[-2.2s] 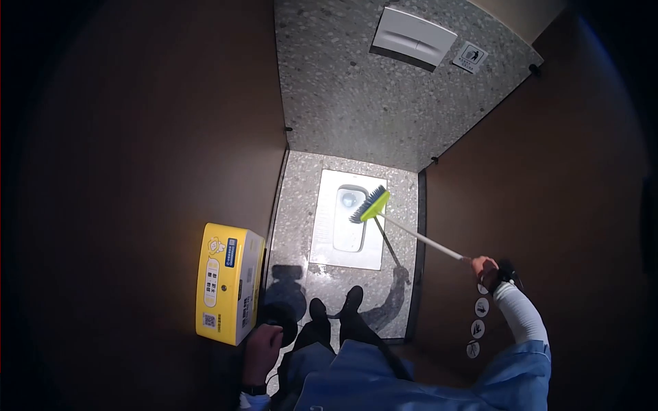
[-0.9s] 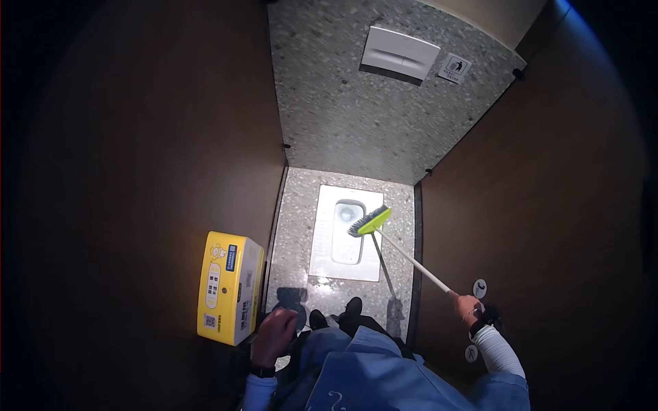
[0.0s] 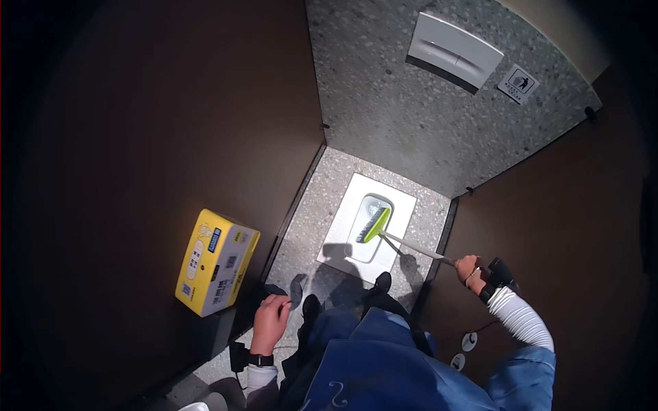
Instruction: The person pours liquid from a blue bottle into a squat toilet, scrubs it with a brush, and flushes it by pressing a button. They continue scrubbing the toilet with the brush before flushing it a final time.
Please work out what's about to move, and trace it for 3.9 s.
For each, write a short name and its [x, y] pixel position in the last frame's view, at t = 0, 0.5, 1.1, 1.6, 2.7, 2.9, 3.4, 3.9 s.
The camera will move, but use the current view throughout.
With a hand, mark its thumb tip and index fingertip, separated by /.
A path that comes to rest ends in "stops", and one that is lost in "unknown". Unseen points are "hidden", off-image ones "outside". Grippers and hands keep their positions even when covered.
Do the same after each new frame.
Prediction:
green long-handled scrub brush: [410, 245] [410, 222] [386, 246] [410, 248] [417, 199] [428, 189] [427, 217] [420, 196]
left hand: [288, 306]/[287, 302] [313, 313]/[312, 308] [282, 324]/[282, 320] [300, 319]/[298, 314] [344, 317]/[342, 314] [361, 319]/[359, 316] [353, 314]/[351, 312] [352, 321]/[350, 318]
right hand: [459, 266]/[459, 267] [466, 226]/[462, 225] [441, 251]/[436, 248] [469, 259]/[465, 260] [476, 189]/[478, 188] [486, 175]/[477, 170] [489, 211]/[485, 209] [478, 182]/[476, 181]

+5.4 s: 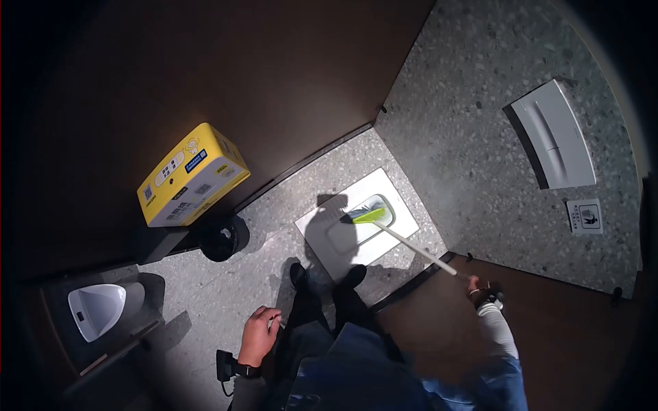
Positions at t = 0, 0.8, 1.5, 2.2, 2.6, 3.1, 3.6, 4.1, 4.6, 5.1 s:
green long-handled scrub brush: [413, 246] [414, 264] [421, 247] [416, 257] [418, 248] [413, 249] [422, 241] [423, 239] [424, 244] [403, 254]
right hand: [469, 291]/[470, 287] [475, 307]/[469, 307] [482, 275]/[483, 273] [474, 299]/[477, 301] [475, 286]/[477, 287] [464, 299]/[468, 299] [483, 271]/[485, 272] [481, 270]/[484, 268] [488, 273]/[490, 275] [461, 297]/[465, 302]

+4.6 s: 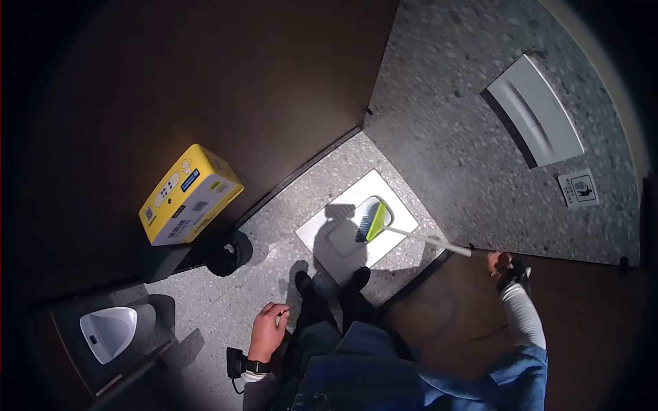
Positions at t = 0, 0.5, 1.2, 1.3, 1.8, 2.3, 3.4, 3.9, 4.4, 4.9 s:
green long-handled scrub brush: [421, 238] [401, 250] [339, 284] [340, 281] [357, 266] [368, 271] [371, 294] [389, 279] [395, 281] [404, 267]
left hand: [287, 313]/[287, 309] [278, 314]/[279, 309] [353, 321]/[358, 311] [341, 294]/[334, 294] [323, 285]/[320, 293] [357, 290]/[352, 289] [227, 339]/[224, 331] [234, 336]/[231, 329] [244, 335]/[242, 327] [257, 335]/[255, 326]
right hand: [488, 260]/[490, 262] [464, 287]/[468, 292] [342, 330]/[333, 327] [379, 302]/[366, 297] [518, 107]/[514, 104] [504, 112]/[497, 110] [428, 335]/[430, 333] [435, 310]/[437, 311] [440, 326]/[441, 323] [455, 302]/[457, 306]

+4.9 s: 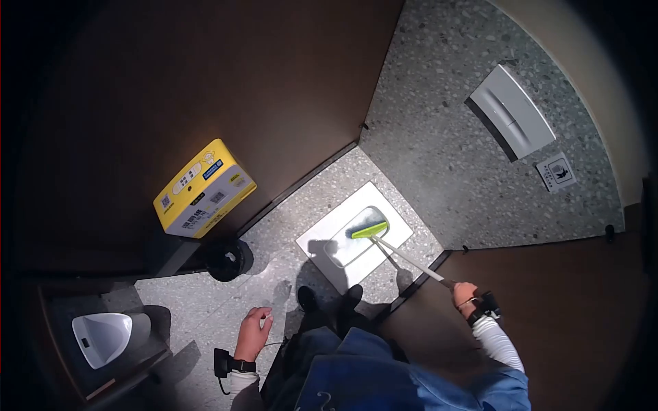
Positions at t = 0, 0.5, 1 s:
left hand: [271, 320]/[269, 312] [268, 334]/[265, 327] [271, 341]/[268, 333]
right hand: [457, 287]/[458, 291] [458, 276]/[461, 275] [448, 273]/[451, 275]

